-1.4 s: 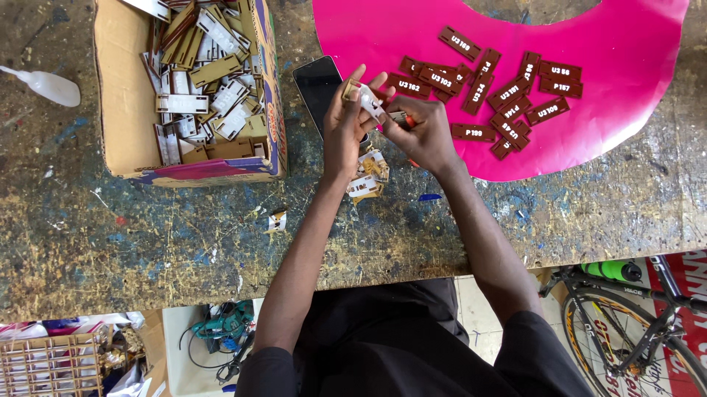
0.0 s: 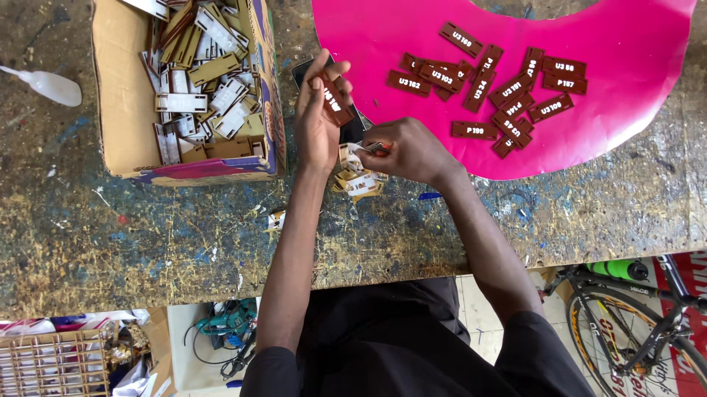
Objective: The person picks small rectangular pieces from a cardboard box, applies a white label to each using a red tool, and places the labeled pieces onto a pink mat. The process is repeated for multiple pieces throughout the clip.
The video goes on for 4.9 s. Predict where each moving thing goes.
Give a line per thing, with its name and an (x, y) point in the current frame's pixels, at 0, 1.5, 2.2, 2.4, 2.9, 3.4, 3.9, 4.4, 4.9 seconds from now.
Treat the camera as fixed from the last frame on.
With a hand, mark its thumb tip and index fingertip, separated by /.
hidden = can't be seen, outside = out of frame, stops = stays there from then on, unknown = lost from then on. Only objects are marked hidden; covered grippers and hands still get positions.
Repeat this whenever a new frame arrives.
red utility knife: (377, 148) (390, 150) (389, 150) (388, 150) (392, 150) (393, 150) (403, 151) (401, 144) (400, 143)
brown tag marked U3 167: (333, 99) (379, 84) (380, 85) (382, 85) (386, 84) (385, 83) (349, 71) (373, 82) (379, 85)
white masking paper strip: (352, 154) (373, 158) stops
left hand: (319, 83)/(324, 53) (361, 99)/(357, 88) (363, 102)/(360, 93) (365, 102)/(361, 95) (371, 103)/(367, 97) (369, 99)/(367, 94) (336, 88)/(330, 79) (358, 94)/(356, 78) (367, 100)/(370, 85)
right hand: (355, 158)/(361, 156) (380, 101)/(375, 106) (383, 102)/(379, 106) (384, 102)/(380, 106) (386, 96)/(381, 104) (388, 93)/(384, 105) (369, 122)/(372, 117) (398, 93)/(388, 100) (391, 87)/(398, 101)

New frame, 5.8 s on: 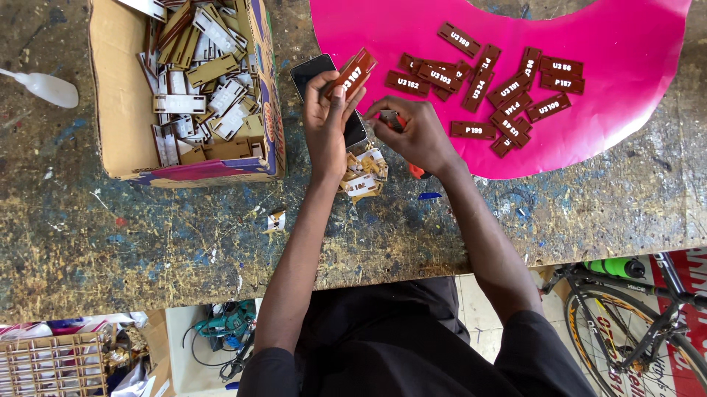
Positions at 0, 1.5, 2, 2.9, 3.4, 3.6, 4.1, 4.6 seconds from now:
red utility knife: (403, 141) (401, 143) (403, 144) (408, 140) (418, 136) (434, 128) (462, 116) (430, 129)
brown tag marked U3 167: (350, 76) (380, 88) (382, 90) (386, 92) (363, 79) (360, 81) (406, 71) (428, 42)
left hand: (339, 91)/(338, 79) (365, 101)/(371, 85) (368, 102)/(372, 87) (373, 105)/(375, 89) (344, 96)/(350, 78) (335, 94)/(346, 77) (396, 61)/(394, 57) (262, 55)/(269, 54)
right hand: (368, 126)/(366, 121) (389, 91)/(403, 102) (389, 94)/(399, 104) (389, 98)/(405, 103) (400, 92)/(396, 104) (406, 87)/(424, 109) (499, 51)/(468, 79) (440, 76)/(436, 90)

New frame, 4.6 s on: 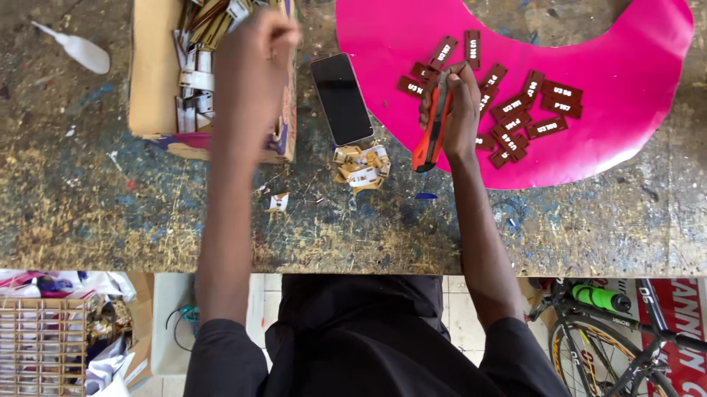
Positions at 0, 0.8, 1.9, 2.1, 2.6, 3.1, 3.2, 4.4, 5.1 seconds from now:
red utility knife: (434, 124) (420, 162) (410, 124) (412, 132) (412, 137) (411, 137) (412, 136) (406, 129) (413, 130)
left hand: (291, 32)/(297, 33) (255, 63)/(253, 73) (365, 83)/(368, 73) (367, 87)/(370, 73) (373, 88)/(378, 88) stops
right hand: (449, 75)/(443, 88) (389, 123)/(384, 133) (418, 82)/(414, 87) (391, 92)/(388, 99) (397, 89)/(392, 110) stops

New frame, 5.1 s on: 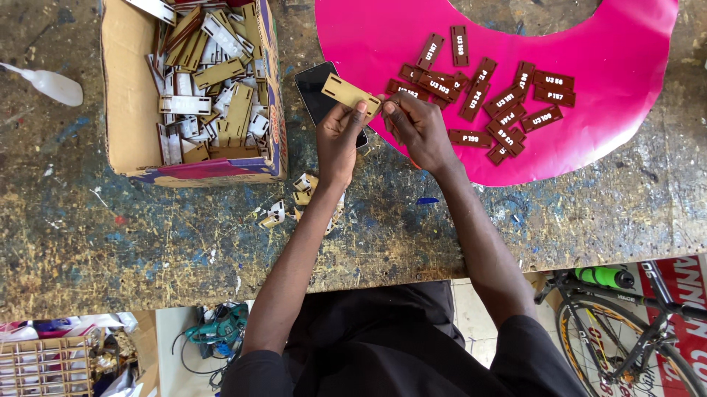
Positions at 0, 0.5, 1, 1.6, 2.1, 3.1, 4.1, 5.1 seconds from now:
red utility knife: (409, 143) hidden hidden hidden hidden (401, 116) (397, 120) (404, 134)
brown tag marked P 167: (351, 97) (351, 96) (352, 97) (355, 97) (358, 107) (361, 107) (350, 100) (368, 107)
tan backing paper strip: (351, 97) (351, 96) (352, 97) (355, 97) (358, 107) (361, 108) (344, 101) (371, 109)
left hand: (364, 104)/(368, 98) (366, 108)/(368, 102) (368, 106)/(369, 101) (370, 108)/(371, 101) (373, 112)/(367, 89) (364, 107)/(359, 91) (336, 99)/(339, 82) (366, 117)/(374, 84)
right hand: (389, 103)/(386, 124) (386, 104)/(386, 125) (387, 103)/(386, 127) (385, 104)/(389, 124) (387, 105)/(393, 116) (383, 112)/(389, 104) (371, 129)/(388, 101) (381, 128)/(381, 126)

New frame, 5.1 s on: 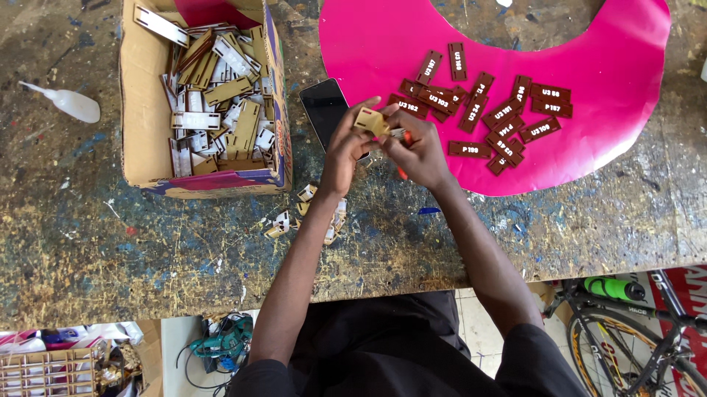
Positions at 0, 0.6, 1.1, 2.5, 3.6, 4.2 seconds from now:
red utility knife: (404, 146) (425, 147) (410, 164) (399, 163) (400, 145) (403, 155)
brown tag marked P 167: (370, 120) (381, 119) (341, 109) (359, 108) (349, 103) (350, 105)
tan backing paper strip: (372, 122) (418, 111) (380, 160) (339, 205) stops
white masking paper strip: hidden (381, 119) (341, 109) (359, 108) (349, 103) (350, 105)
left hand: (368, 130)/(375, 98) (389, 134)/(387, 107) (357, 117)/(344, 96) (354, 114)/(356, 97) (362, 116)/(363, 112) (363, 118)/(365, 117)
right hand: (382, 140)/(383, 138) (435, 115)/(434, 111) (390, 164)/(383, 155) (373, 126)/(379, 125) (379, 119)/(381, 140) (382, 119)/(382, 142)

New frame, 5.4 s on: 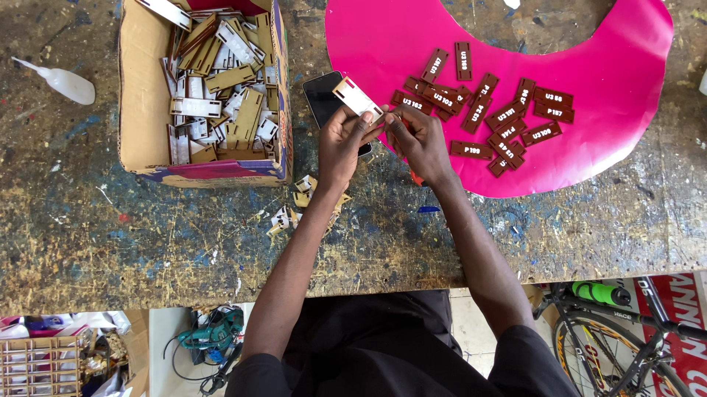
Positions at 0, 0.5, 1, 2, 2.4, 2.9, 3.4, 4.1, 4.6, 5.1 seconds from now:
red utility knife: (409, 152) (410, 144) (401, 132) (402, 130) (408, 141) (406, 156) (410, 169) (405, 177) (404, 169) (417, 153)
brown tag marked P 167: (358, 99) (362, 107) (362, 109) (364, 116) (371, 116) (379, 113) (382, 124) (335, 108) (345, 113) (378, 117)
white masking paper strip: (358, 99) (363, 107) (362, 109) (365, 116) (369, 116) (378, 130) (387, 129) (361, 184) (349, 198) (349, 198)
left hand: (373, 112)/(373, 109) (385, 114)/(382, 105) (374, 110)/(362, 109) (372, 115)/(359, 115) (378, 119)/(371, 111) (371, 113)/(383, 90) (368, 121)/(385, 99) (309, 99)/(331, 68) (335, 100)/(362, 90) (372, 120)/(380, 116)
right hand: (392, 116)/(388, 132) (387, 114)/(390, 135) (381, 125)/(384, 133) (382, 124)/(391, 120) (384, 136)/(385, 134) (386, 147)/(387, 146) (398, 139)/(407, 142) (374, 185)/(367, 183) (369, 180)/(369, 173) (397, 110)/(400, 109)

